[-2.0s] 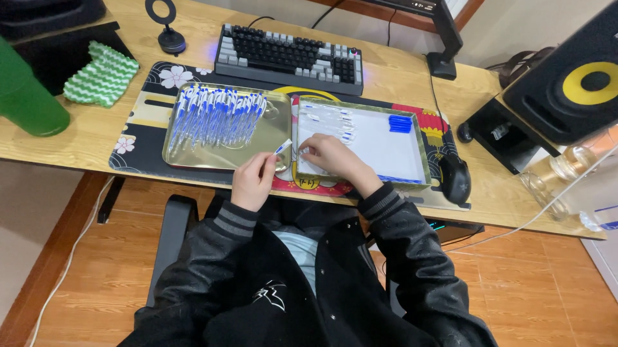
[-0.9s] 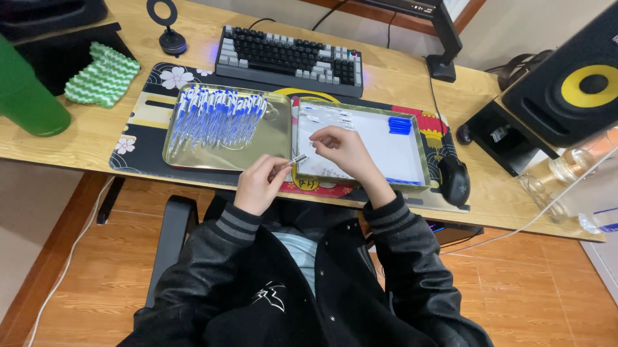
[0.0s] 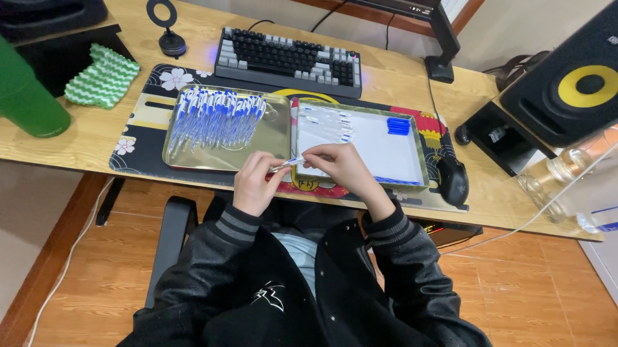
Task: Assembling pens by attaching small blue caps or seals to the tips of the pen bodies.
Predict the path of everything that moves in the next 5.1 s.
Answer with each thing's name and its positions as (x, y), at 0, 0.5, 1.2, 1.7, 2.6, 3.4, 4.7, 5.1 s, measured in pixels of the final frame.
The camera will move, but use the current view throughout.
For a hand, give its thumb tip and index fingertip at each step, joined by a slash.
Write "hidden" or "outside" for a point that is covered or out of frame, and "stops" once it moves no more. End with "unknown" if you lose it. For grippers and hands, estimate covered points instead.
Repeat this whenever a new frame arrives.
clear pen barrel with white clip: (286, 165) (282, 156) (266, 107) (271, 118) (280, 129) (304, 165) stops
blue ink refill: hidden hidden hidden hidden (391, 177) (339, 168) (342, 153) (334, 149)
left hand: (288, 168)/(282, 164) (284, 160)/(280, 155) (261, 102)/(271, 100) (264, 111)/(275, 109) (276, 132)/(278, 124) (318, 171)/(317, 168) (316, 166)/(326, 155) (316, 162)/(322, 148)
right hand: (306, 158)/(300, 155) (335, 152)/(334, 145) (335, 142)/(337, 137) (382, 145)/(385, 146) (392, 177)/(391, 177) (344, 167)/(335, 164) (354, 148)/(352, 137) (360, 138)/(351, 135)

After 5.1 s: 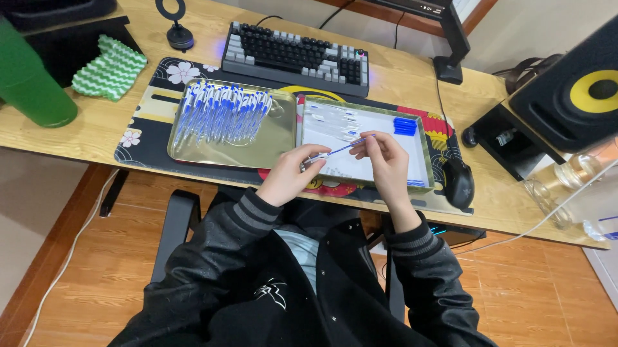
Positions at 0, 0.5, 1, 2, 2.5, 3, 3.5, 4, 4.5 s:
clear pen barrel with white clip: (312, 160) (313, 160) (305, 156) (307, 158) (310, 164) (315, 173) (314, 171) (321, 170) (324, 170)
small blue pen cap: hidden hidden hidden hidden (365, 147) (340, 166) (338, 165) (342, 163) (341, 169)
left hand: (324, 160)/(331, 147) (321, 161)/(332, 149) (313, 156)/(325, 143) (314, 159)/(325, 148) (324, 162)/(329, 156) (333, 173)/(338, 163) (329, 170)/(332, 163) (328, 174)/(335, 159) (323, 175)/(329, 166)
right hand: (369, 137)/(361, 135) (348, 149)/(342, 143) (391, 153)/(392, 147) (404, 133)/(402, 130) (371, 143)/(372, 132) (349, 167)/(349, 157) (347, 165)/(345, 158) (346, 165)/(348, 159) (345, 167)/(347, 163)

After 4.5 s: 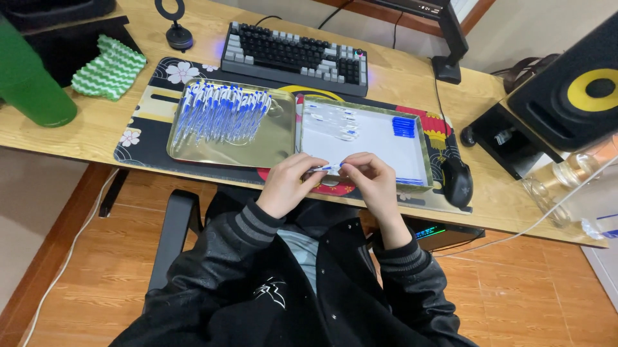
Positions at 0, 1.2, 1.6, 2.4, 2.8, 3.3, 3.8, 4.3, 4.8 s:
clear pen barrel with white clip: (323, 169) (323, 169) (323, 170) (322, 169) (320, 165) (325, 161) (337, 175) (337, 181) (338, 182)
small blue pen cap: (340, 168) hidden hidden hidden hidden hidden (353, 175) stops
left hand: (322, 174)/(328, 165) (320, 174)/(327, 165) (321, 174)/(326, 167) (320, 172)/(324, 165) (320, 168)/(325, 162) (317, 166)/(326, 157) (329, 181)/(339, 174) (329, 186)/(340, 176) (322, 187)/(331, 179)
right hand: (343, 166)/(345, 162) (341, 168)/(342, 166) (340, 169)/(341, 169) (338, 167)/(337, 164) (338, 170)/(335, 153) (348, 167)/(341, 156) (367, 175)/(348, 166) (361, 176)/(341, 172) (360, 175)/(339, 177)

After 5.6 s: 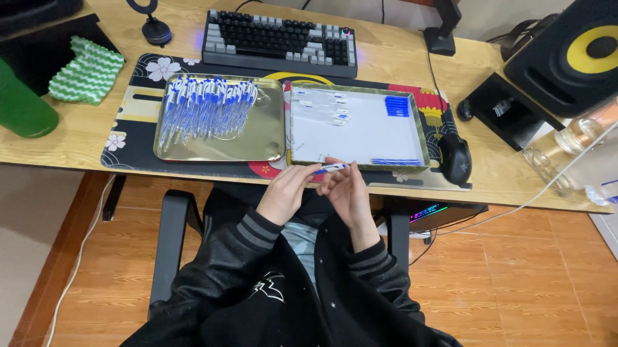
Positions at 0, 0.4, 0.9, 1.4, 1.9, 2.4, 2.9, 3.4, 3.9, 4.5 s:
clear pen barrel with white clip: (325, 170) (326, 170) (322, 174) (317, 166) (242, 104) hidden hidden hidden hidden hidden
left hand: (311, 177)/(321, 167) (309, 176)/(320, 167) (311, 177)/(318, 162) (298, 174)/(316, 161) (237, 125)/(235, 107) (231, 116)/(232, 112) (283, 145)/(285, 133) (290, 162)/(292, 144) (291, 163)/(293, 145) (288, 159)/(289, 147)
right hand: (354, 163)/(327, 159) (352, 163)/(323, 162) (347, 169)/(324, 168) (356, 163)/(332, 154) (350, 165)/(331, 155) (339, 173)/(325, 163) (338, 174)/(324, 167) (347, 164)/(353, 160) (350, 153)/(350, 154) (333, 132)/(335, 121)

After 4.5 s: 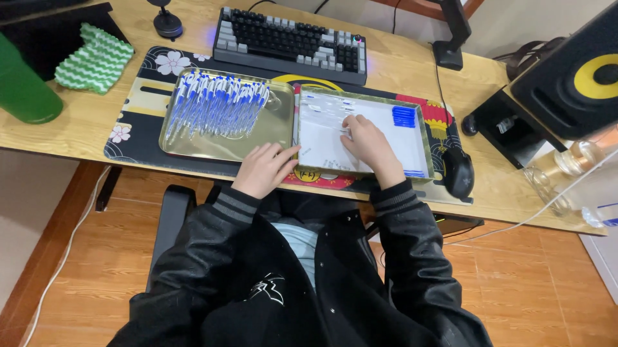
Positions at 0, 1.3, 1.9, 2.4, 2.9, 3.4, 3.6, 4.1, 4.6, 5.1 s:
clear pen barrel with white clip: (336, 128) (343, 127) (323, 155) (303, 153) (303, 153) (303, 154) (302, 153) (315, 152) (315, 164) (312, 156)
left hand: (296, 162)/(298, 150) (290, 153)/(292, 145) (317, 160)/(316, 154) (298, 158)/(298, 150) (297, 159)/(299, 152) (298, 159)/(298, 152) (297, 158)/(298, 151) (314, 155)/(316, 147) (313, 165)/(318, 158) (315, 162)/(317, 149)
right hand: (342, 138)/(344, 127) (350, 136)/(355, 128) (321, 159)/(314, 153) (308, 157)/(304, 142) (307, 157)/(302, 138) (313, 152)/(305, 141) (316, 152)/(312, 144) (331, 151)/(324, 142) (324, 164)/(322, 153) (334, 150)/(331, 145)

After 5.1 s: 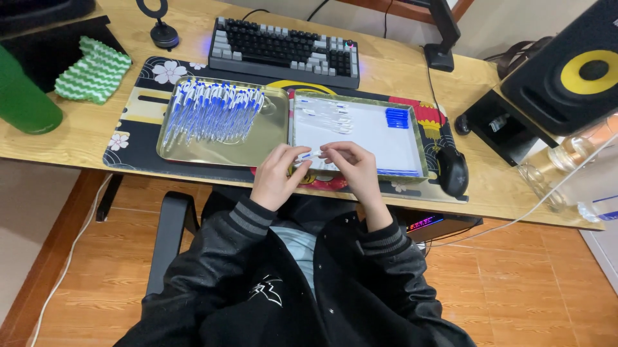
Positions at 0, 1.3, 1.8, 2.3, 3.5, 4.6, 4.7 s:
clear pen barrel with white clip: (303, 156) (305, 160) (304, 162) (307, 164) (307, 176) stops
blue ink refill: hidden hidden (395, 171) (393, 172) (332, 173) (327, 172) (325, 171)
left hand: (308, 163)/(309, 151) (309, 165)/(311, 157) (309, 167)/(310, 159) (311, 169)/(312, 162) (319, 180)/(321, 175) (316, 175)/(317, 170) (316, 176)/(317, 170)
right hand: (326, 151)/(323, 147) (352, 135)/(348, 128) (388, 161)/(393, 162) (395, 175)/(395, 174) (346, 173)/(340, 172) (340, 172)/(334, 171) (336, 172)/(330, 171)

